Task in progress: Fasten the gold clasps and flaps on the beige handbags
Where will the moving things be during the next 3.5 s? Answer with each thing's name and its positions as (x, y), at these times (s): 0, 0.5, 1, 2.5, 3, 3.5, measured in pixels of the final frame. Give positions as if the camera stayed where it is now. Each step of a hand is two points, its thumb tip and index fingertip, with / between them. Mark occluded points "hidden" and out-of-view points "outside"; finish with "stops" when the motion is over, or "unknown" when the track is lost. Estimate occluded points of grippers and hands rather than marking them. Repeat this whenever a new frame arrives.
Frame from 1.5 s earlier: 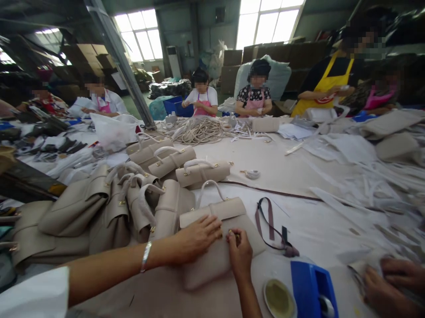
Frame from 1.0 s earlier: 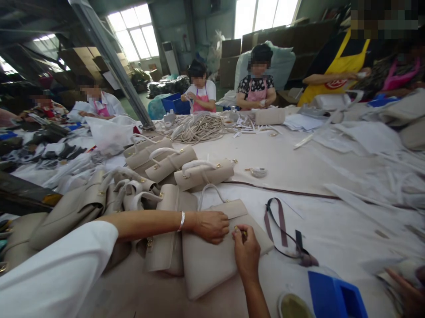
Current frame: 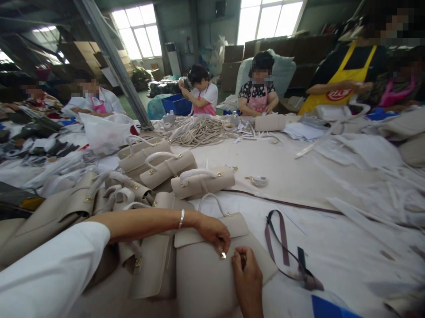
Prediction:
beige handbag with gold clasp: (216, 263) (217, 260) (218, 262) (215, 264) (216, 273) hidden
left hand: (221, 257)/(223, 257) (222, 253)/(224, 257) (222, 258)/(219, 254) (210, 254)/(213, 252) (206, 260)/(212, 259) unknown
right hand: (237, 255)/(237, 254) (237, 255)/(236, 254) (237, 253)/(237, 253) (237, 263)/(238, 262) (239, 272)/(236, 271) (224, 289)/(224, 285)

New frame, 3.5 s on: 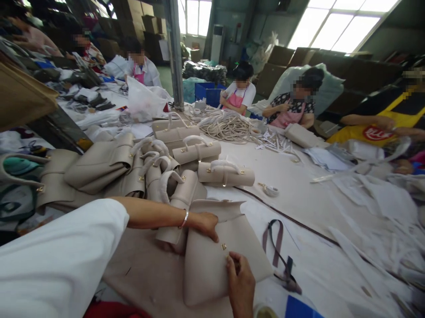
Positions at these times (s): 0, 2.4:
right hand: (231, 258)/(230, 256) outside

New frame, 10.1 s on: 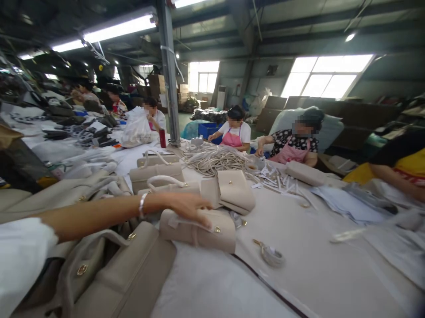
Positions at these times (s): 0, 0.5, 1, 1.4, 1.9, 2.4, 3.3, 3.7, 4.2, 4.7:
beige handbag with gold clasp: (198, 229) (185, 258) outside outside outside outside hidden hidden hidden hidden
left hand: (208, 226)/(216, 213) (191, 224)/(199, 228) (190, 293)/(189, 291) (172, 304)/(197, 296) outside/(187, 311) (188, 313)/(196, 280) unknown

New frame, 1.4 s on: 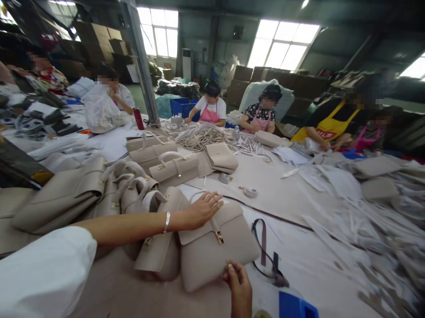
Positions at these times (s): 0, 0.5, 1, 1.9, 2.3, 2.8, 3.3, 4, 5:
beige handbag with gold clasp: (216, 245) (224, 235) (225, 235) outside outside outside outside outside outside
left hand: (211, 212)/(223, 205) (211, 228)/(213, 222) (212, 225)/(211, 212) outside/(187, 274) outside/(171, 300) outside/(163, 311) outside/(164, 309) outside/(159, 306) outside/(164, 301)
right hand: (231, 266)/(230, 264) (233, 227)/(234, 229) (250, 231)/(247, 231) (210, 311)/(210, 303) outside outside outside outside outside

